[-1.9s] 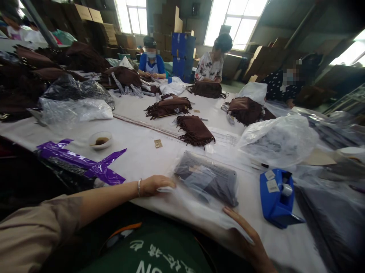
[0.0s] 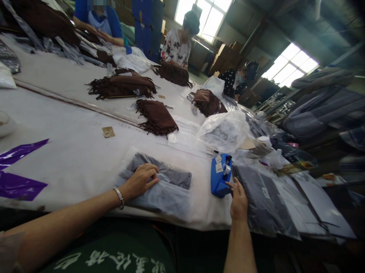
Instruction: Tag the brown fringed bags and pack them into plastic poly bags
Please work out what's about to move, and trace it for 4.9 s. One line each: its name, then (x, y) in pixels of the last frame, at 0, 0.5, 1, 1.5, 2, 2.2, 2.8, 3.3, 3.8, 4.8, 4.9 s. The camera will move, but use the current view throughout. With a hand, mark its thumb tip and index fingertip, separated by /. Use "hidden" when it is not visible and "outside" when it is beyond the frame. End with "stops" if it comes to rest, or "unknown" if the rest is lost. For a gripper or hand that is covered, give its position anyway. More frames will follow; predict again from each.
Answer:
clear poly bag with fringed bag inside: (160, 187) (160, 190) (155, 187) (157, 190) (159, 187) (154, 188) (150, 181) (150, 181) (150, 181) (148, 187) (145, 183)
left hand: (157, 181)/(154, 181) (157, 183)/(154, 181) (157, 184)/(153, 182) (157, 184)/(153, 182) (157, 184)/(153, 182) (155, 184)/(157, 182) (158, 204)/(162, 200) (153, 202)/(157, 200) (157, 204)/(152, 204) (131, 199)/(128, 202) (127, 199)/(125, 201)
right hand: (236, 187)/(236, 182) (227, 197)/(241, 192) (169, 186)/(168, 167) (167, 190)/(172, 192) (178, 177)/(185, 179) (179, 186)/(179, 176) (167, 198)/(167, 187) (165, 198)/(166, 187) (162, 200)/(167, 187) (161, 185)/(160, 184) (158, 184)/(151, 186)

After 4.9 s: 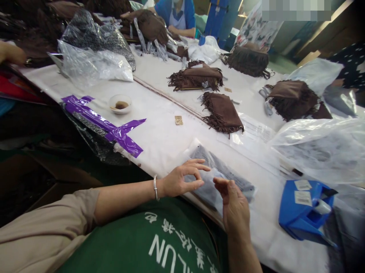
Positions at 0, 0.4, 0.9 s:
left hand: (204, 186)/(202, 187) (205, 196)/(205, 198) (195, 165)/(192, 163)
right hand: (229, 184)/(218, 182) (210, 189)/(207, 186) (203, 171)/(202, 171)

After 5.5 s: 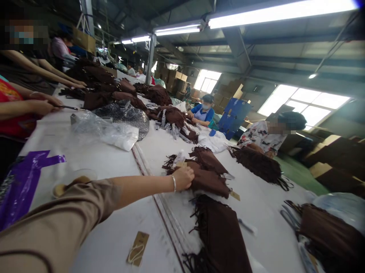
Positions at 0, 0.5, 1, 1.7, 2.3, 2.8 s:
brown fringed bag: (202, 180) (195, 192) outside hidden hidden hidden
left hand: (194, 183)/(193, 178) (196, 180)/(193, 175) outside unknown

